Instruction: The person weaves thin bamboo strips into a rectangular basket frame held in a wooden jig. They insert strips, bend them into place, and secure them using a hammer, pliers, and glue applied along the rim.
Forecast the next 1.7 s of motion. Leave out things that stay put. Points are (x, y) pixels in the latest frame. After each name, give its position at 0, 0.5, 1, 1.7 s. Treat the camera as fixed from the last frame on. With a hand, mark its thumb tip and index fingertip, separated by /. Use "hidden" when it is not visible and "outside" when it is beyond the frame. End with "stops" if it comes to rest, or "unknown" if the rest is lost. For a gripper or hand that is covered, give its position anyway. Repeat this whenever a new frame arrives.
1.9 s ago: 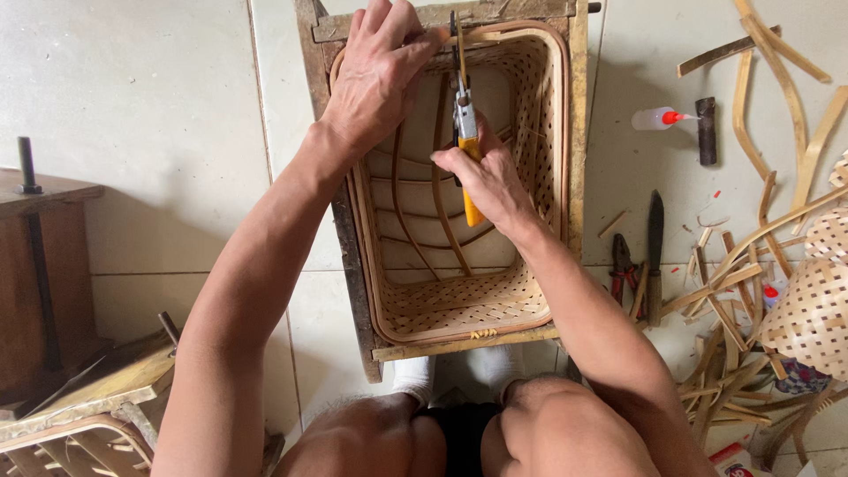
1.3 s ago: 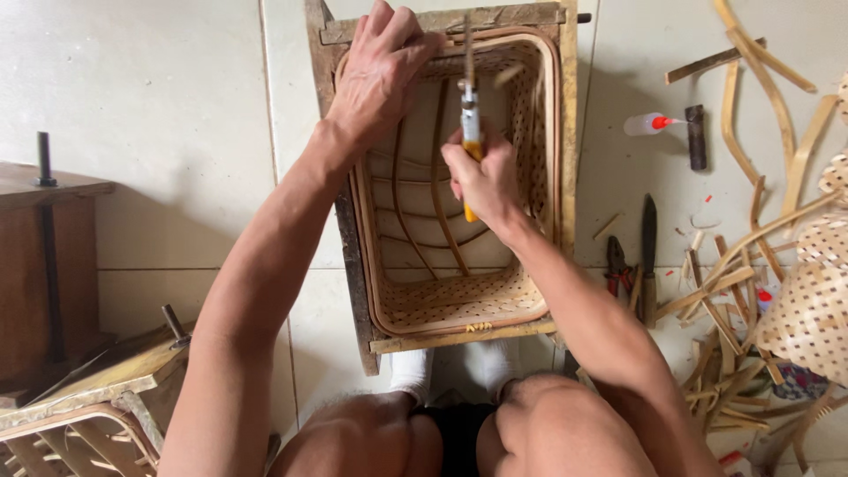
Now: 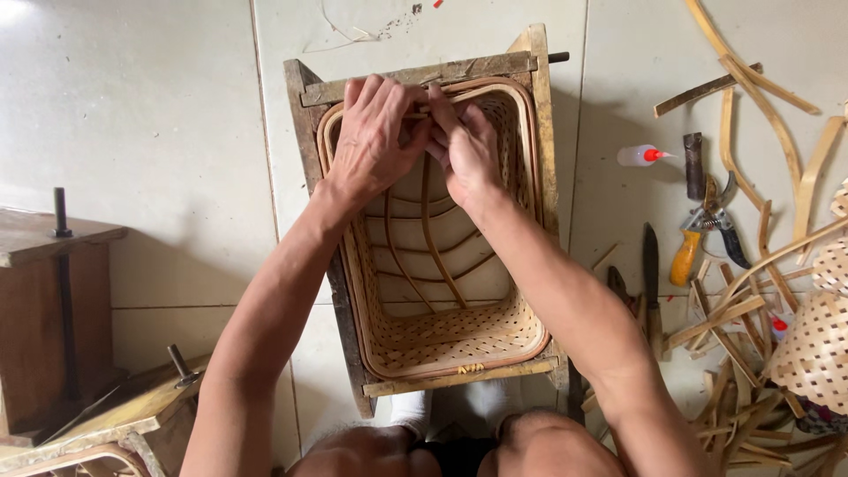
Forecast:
left hand: (422, 122)/(419, 91) (429, 128)/(430, 114) stops
right hand: (436, 96)/(430, 107) (445, 101)/(447, 100) (443, 107)/(443, 104) (443, 108)/(440, 107)

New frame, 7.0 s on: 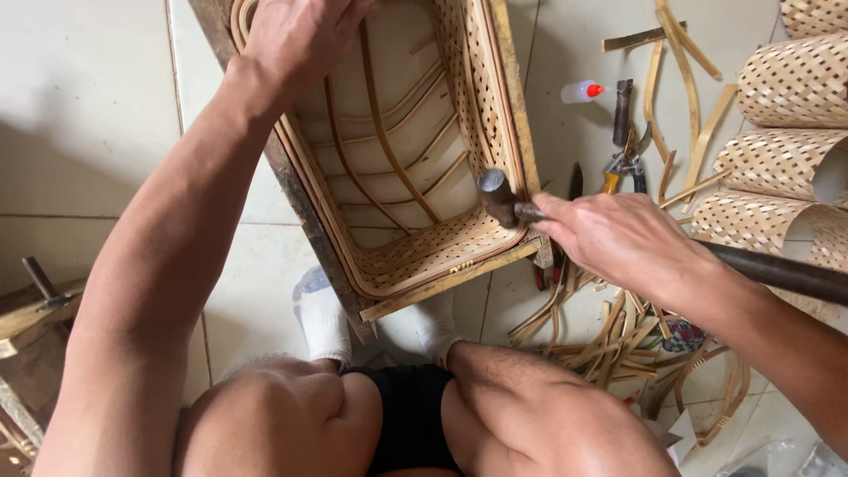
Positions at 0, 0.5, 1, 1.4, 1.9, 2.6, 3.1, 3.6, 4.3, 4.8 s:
dark hammer: (543, 215) (427, 262) (570, 244) (529, 297) (513, 280) stops
wooden jig with woven basket: hidden hidden hidden (398, 142) (396, 137) (392, 122) (396, 111) (398, 110) (395, 111) (393, 118)
right hand: (540, 226)/(540, 198) (432, 268)/(423, 248) (558, 261)/(547, 247) (556, 287)/(551, 285) (579, 284)/(575, 275) (273, 164)/(261, 135) (282, 160)/(285, 154) (287, 158)/(273, 144) (324, 96)/(330, 80) outside

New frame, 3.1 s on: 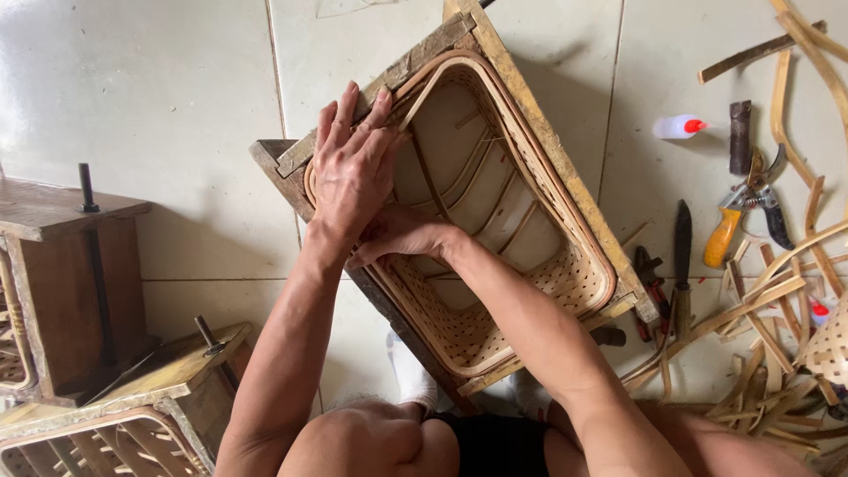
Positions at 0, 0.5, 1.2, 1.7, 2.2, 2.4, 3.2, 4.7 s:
yellow-handled pruning shears: (747, 197) (747, 197) (747, 197) (747, 197) (747, 197) (747, 197) (772, 231) (444, 178)
left hand: (399, 135)/(392, 126) (397, 135)/(389, 130) (392, 129)/(386, 127) (397, 133)/(386, 130) (384, 161)/(379, 166) (387, 159)/(387, 154) (385, 135)/(385, 129) (395, 139)/(394, 126)
right hand: (357, 266)/(361, 254) (362, 266)/(351, 250) (392, 207)/(398, 184) (400, 94)/(401, 103) (393, 128)/(412, 149) (543, 134)/(534, 144) (737, 267)/(708, 230) (448, 204)/(453, 195)

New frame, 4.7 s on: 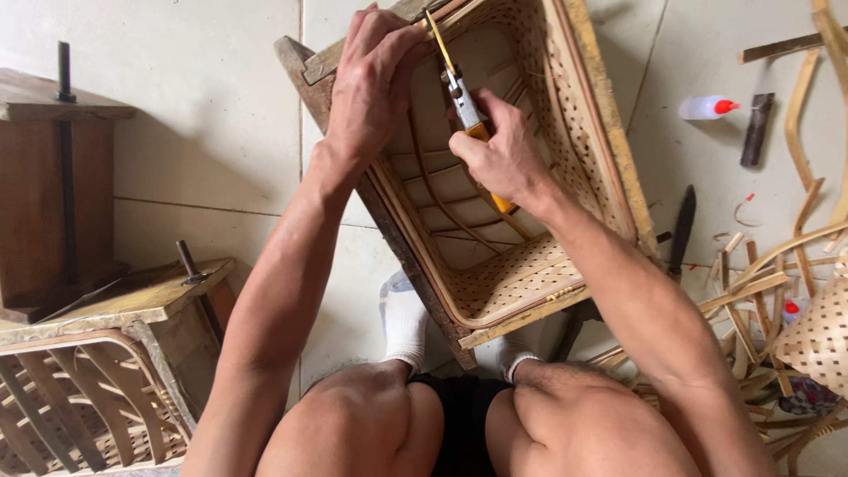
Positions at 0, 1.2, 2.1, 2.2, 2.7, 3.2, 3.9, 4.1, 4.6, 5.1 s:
yellow-handled pruning shears: (464, 106) (741, 228) stops
wooden jig with woven basket: (477, 152) (467, 174) (473, 164) (471, 162) (471, 172) (460, 186) (472, 179) (472, 172) (475, 166) (467, 167)
left hand: (419, 48)/(421, 30) (422, 69)/(411, 47) (425, 72)/(423, 56) (424, 73)/(423, 58) (427, 79)/(421, 64) (425, 83)/(410, 76) (425, 80)/(411, 67) (418, 75)/(408, 62) (409, 53)/(399, 51) (400, 53)/(378, 7)
right hand: (463, 136)/(469, 128) (429, 24)/(451, 52) (435, 34)/(436, 37) (435, 34)/(439, 38) (435, 41)/(439, 45) (374, 226)/(377, 202) (362, 216)/(354, 199) (364, 211)/(356, 199) (368, 199)/(359, 195) (541, 75)/(503, 67)

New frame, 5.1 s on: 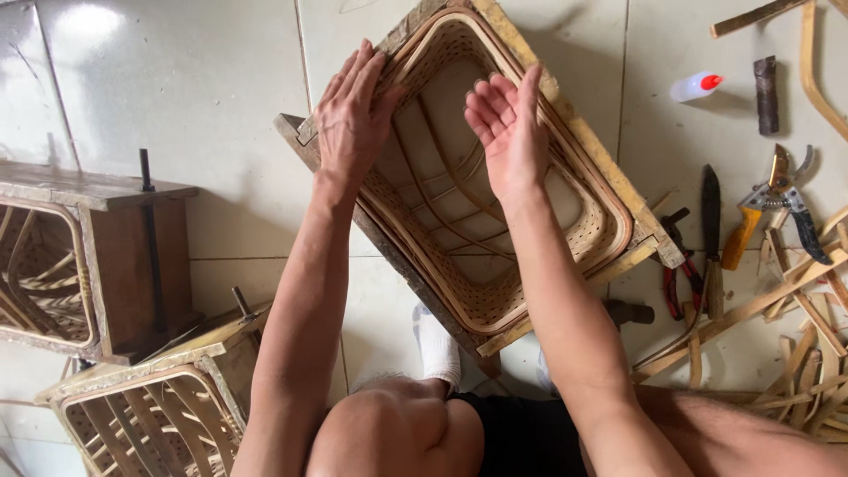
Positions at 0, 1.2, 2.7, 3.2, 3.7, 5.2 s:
wooden jig with woven basket: (470, 172) (471, 168) (453, 182) (469, 172) stops
long curved bamboo strip: hidden hidden hidden outside hidden (545, 148)
left hand: (396, 84)/(373, 50) (393, 66)/(383, 41) (375, 91)/(363, 70) (400, 73)/(400, 53) (391, 73)/(395, 59) (396, 80)/(410, 44)
right hand: (517, 78)/(489, 78) (526, 73)/(500, 65) unknown

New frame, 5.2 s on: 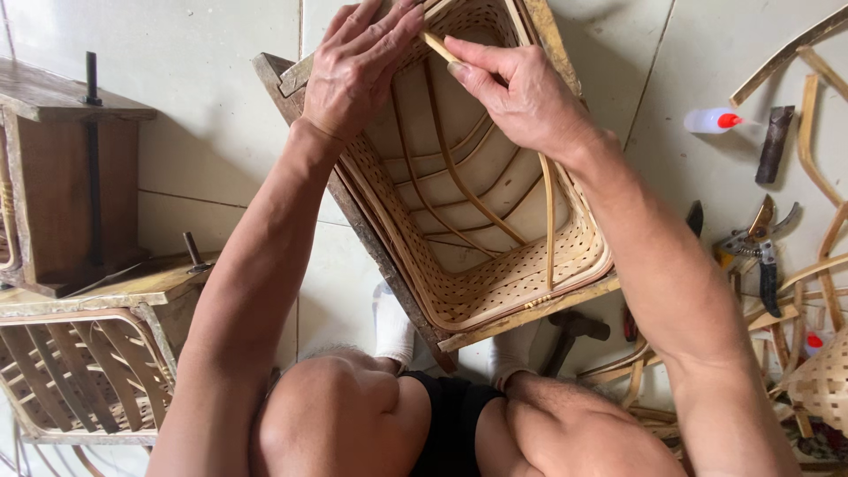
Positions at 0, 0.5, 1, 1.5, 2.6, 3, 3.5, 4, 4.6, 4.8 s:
dark hammer: (564, 342) (564, 342) (564, 342) (564, 342) (425, 45) (417, 29) (344, 81) (383, 11) (387, 62) (368, 195)
wooden jig with woven basket: (457, 159) (471, 163) (480, 162) (437, 171) (414, 200) (415, 196) (445, 178) (436, 177) (446, 166) (445, 139)
long curved bamboo strip: (541, 148) (544, 140) (551, 167) (463, 123) stops
left hand: (400, 44)/(423, 6) (395, 47)/(425, 10) (413, 61)/outside (321, 119)/(281, 132) (329, 120)/(301, 113) (327, 117)/(299, 115) (329, 127)/(296, 128) (329, 124)/(294, 133) (322, 132)/(285, 136) (327, 115)/(286, 95)
right hand: (457, 74)/(447, 42) (458, 71)/(447, 43) (466, 81)/(477, 33) (571, 333)/(596, 323) (390, 50)/(402, 61) (386, 33)/(399, 57) (316, 85)/(314, 66) (354, 17)/(367, 38) (362, 82)/(373, 92) (347, 220)/(351, 209)

